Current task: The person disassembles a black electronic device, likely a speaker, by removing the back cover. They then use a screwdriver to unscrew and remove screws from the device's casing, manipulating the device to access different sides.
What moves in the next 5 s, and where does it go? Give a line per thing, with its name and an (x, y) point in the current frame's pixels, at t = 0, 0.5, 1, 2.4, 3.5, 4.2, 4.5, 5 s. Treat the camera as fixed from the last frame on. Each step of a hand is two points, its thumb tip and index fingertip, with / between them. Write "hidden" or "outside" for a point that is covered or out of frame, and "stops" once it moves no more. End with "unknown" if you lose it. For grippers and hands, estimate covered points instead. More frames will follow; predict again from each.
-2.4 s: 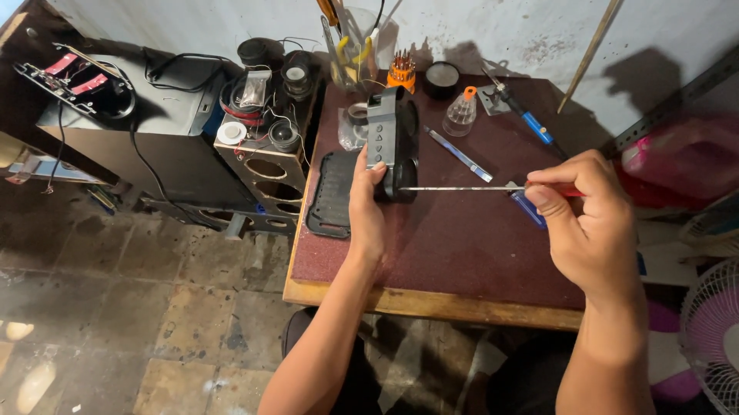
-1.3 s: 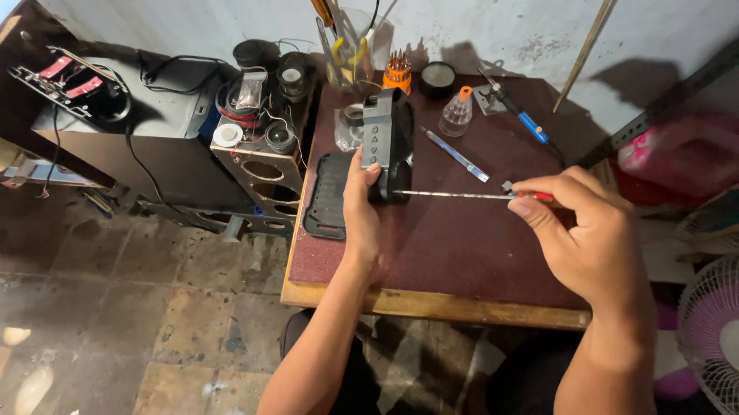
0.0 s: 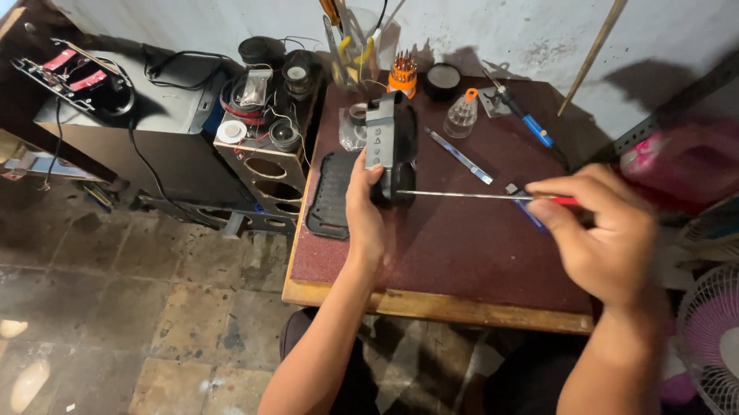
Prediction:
black portable speaker: (391, 148) (330, 142) (368, 154) (401, 157) (413, 163) stops
red-handled screwdriver: (508, 197) (492, 144) outside (366, 30) stops
amber-handled screwdriver: (338, 30) (338, 30) (338, 30) hidden (536, 161) (514, 169) (518, 169) (507, 209)
left hand: (379, 171)/(383, 142) (316, 180)/(302, 148) (353, 182)/(347, 155) (374, 181)/(384, 152) (363, 185)/(380, 192) (364, 188)/(380, 198) (364, 186)/(388, 186) (366, 184)/(384, 191)
right hand: (535, 197)/(533, 189) (500, 154)/(513, 145) outside outside (610, 149)/(592, 138) (584, 171)/(578, 151) (590, 171)/(585, 148) (602, 217)/(592, 192)

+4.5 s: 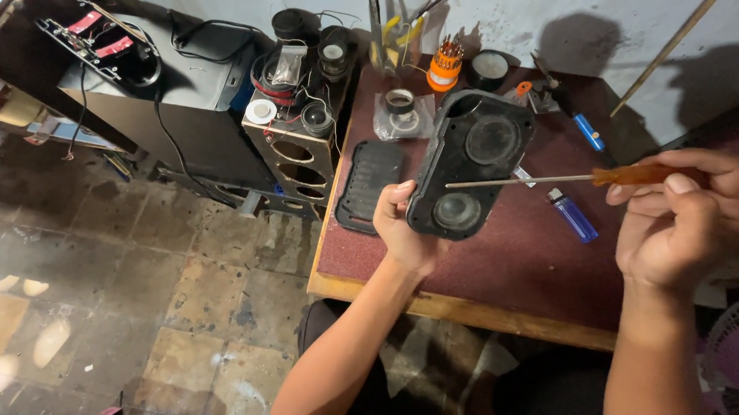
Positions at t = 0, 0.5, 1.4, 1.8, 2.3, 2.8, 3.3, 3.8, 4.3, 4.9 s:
black portable speaker: (471, 165) (472, 164) (432, 143) (451, 148) (463, 152) (475, 163) (454, 165) (454, 165) (450, 163) (438, 162)
amber-handled screwdriver: (577, 178) (561, 221) (525, 234) (504, 246) (507, 256) (510, 260) (531, 249) (421, 290) (468, 283) (538, 273)
left hand: (408, 184)/(435, 187) (411, 182)/(431, 192) (418, 177)/(412, 125) (440, 168)/(430, 123) (456, 179)/(444, 133) (460, 182)/(451, 135) (432, 183)/(431, 148) (439, 183)/(427, 146) (416, 172)/(435, 160) (390, 172)/(429, 154)
right hand: (671, 191)/(665, 164) (683, 244)/(672, 214) (564, 250)/(555, 233) (523, 254)/(509, 253) (520, 269)/(512, 260) (540, 276)/(515, 264) (550, 262)/(534, 266) (429, 289)/(423, 280) outside/(195, 391) (557, 300)/(571, 284)

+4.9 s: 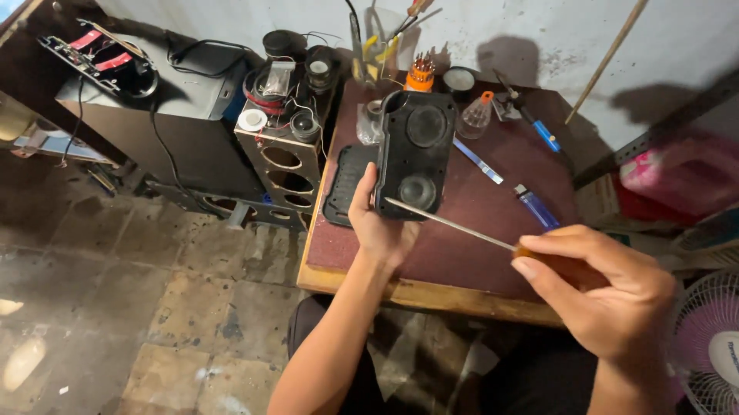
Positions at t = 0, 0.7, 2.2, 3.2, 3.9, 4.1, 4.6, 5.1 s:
black portable speaker: (415, 156) (421, 162) (439, 160) (417, 188) (408, 183) (401, 182) (397, 179) (387, 174)
amber-handled screwdriver: (502, 244) (516, 237) (529, 238) (485, 240) (492, 224) (493, 218) (503, 182) (486, 175)
left hand: (373, 166)/(407, 149) (377, 174)/(407, 161) (407, 183)/(423, 141) (411, 176)/(420, 132) (393, 161)/(407, 127) (380, 162)/(389, 168) (407, 174)/(391, 138) (392, 169)/(371, 128)
right hand: (516, 261)/(527, 245) (538, 249)/(548, 236) (536, 255)/(545, 242) (485, 239)/(474, 242) (497, 224)/(515, 242) (485, 225)/(499, 224) (547, 147)/(546, 159) (515, 164)/(531, 166)

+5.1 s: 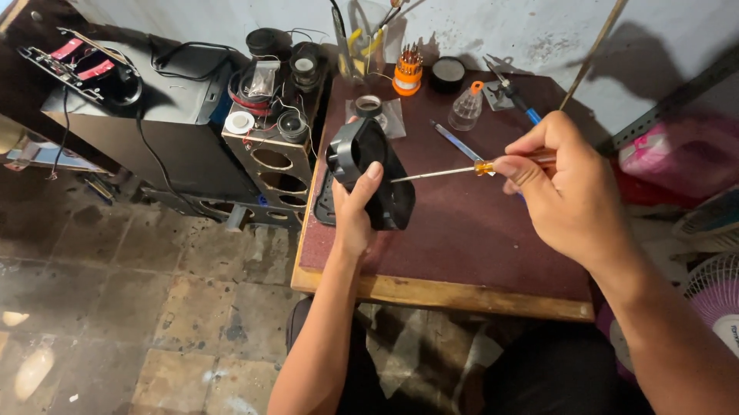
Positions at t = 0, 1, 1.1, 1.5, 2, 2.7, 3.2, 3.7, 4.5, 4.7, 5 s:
black portable speaker: (373, 173) (371, 174) (371, 173) (376, 172) (376, 174) (387, 176) (394, 180) (393, 181) (382, 178) (395, 190) (422, 195)
amber-handled screwdriver: (473, 169) (475, 175) (475, 173) (485, 185) (507, 183) (491, 223) (483, 219) (486, 220) (506, 209) (503, 188) (503, 179)
left hand: (377, 168)/(355, 126) (380, 170)/(353, 121) (379, 170)/(355, 123) (391, 175)/(357, 118) (367, 178)/(371, 141) (403, 209)/(391, 130) (414, 223)/(404, 132) (418, 223)/(408, 138) (387, 193)/(360, 125) (374, 193)/(366, 119) (399, 198)/(400, 126)
right hand: (502, 157)/(519, 158) (503, 171)/(507, 164) (503, 173)/(507, 165) (515, 177)/(513, 179) (551, 177)/(547, 181) (507, 224)/(500, 238) (488, 223)/(477, 223) (491, 225)/(488, 222) (526, 236)/(515, 217) (485, 222)/(483, 211) (478, 213)/(481, 222)

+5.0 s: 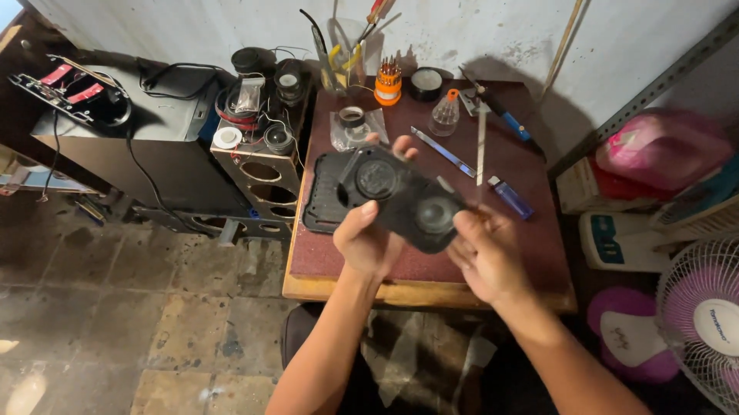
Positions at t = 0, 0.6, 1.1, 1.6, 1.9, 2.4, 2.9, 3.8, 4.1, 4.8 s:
black portable speaker: (403, 198) (453, 188) (453, 203) (442, 248) (445, 226) (440, 227) (441, 225) (438, 222) (439, 217) (436, 213)
amber-handled screwdriver: (479, 179) (539, 143) (537, 148) (522, 178) (513, 167) (499, 168) (502, 162) (498, 159) (502, 159) (495, 161)
left hand: (381, 201)/(378, 133) (438, 213)/(401, 145) (409, 203)/(413, 156) (340, 186)/(405, 181) (418, 217)/(429, 188) (421, 186)/(428, 187) (400, 174)/(424, 184) (417, 190)/(428, 181) (439, 221)/(434, 179) (433, 219)/(432, 179)
right hand: (458, 213)/(461, 221) (506, 179)/(509, 162) (504, 185)/(509, 170) (490, 225)/(493, 201) (483, 200)/(485, 195) (471, 198)/(476, 194) (477, 194)/(483, 196) (465, 198)/(482, 197) (464, 198)/(482, 193) (458, 202)/(477, 193)

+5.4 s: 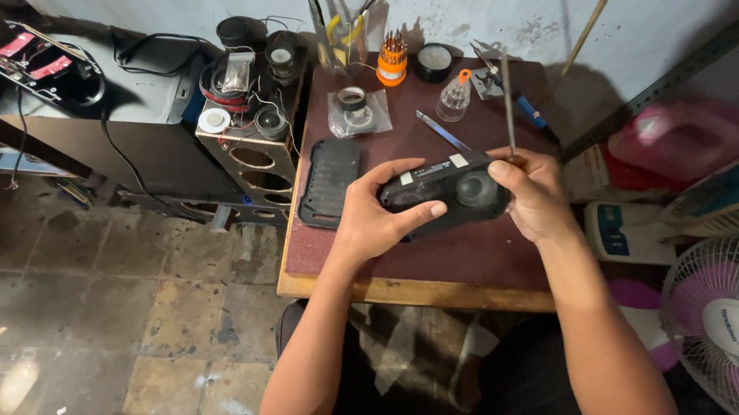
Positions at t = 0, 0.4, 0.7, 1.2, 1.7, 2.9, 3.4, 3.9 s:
black portable speaker: (445, 194) (427, 180) (424, 172) (421, 150) (419, 150) (425, 148) stops
amber-handled screwdriver: (512, 144) (483, 141) (493, 144) (496, 201) (491, 192) (484, 206) stops
left hand: (440, 207)/(420, 161) (434, 199)/(406, 153) (429, 197)/(403, 150) (423, 166)/(405, 128) (419, 169)/(405, 127) (432, 173)/(417, 126) (436, 176)/(424, 131) (433, 177)/(425, 131)
right hand: (490, 165)/(486, 156) (467, 161)/(461, 147) (482, 161)/(474, 153) (502, 220)/(506, 203) (500, 210)/(502, 199) (494, 218)/(489, 204) (487, 215)/(481, 202) (485, 215)/(483, 200)

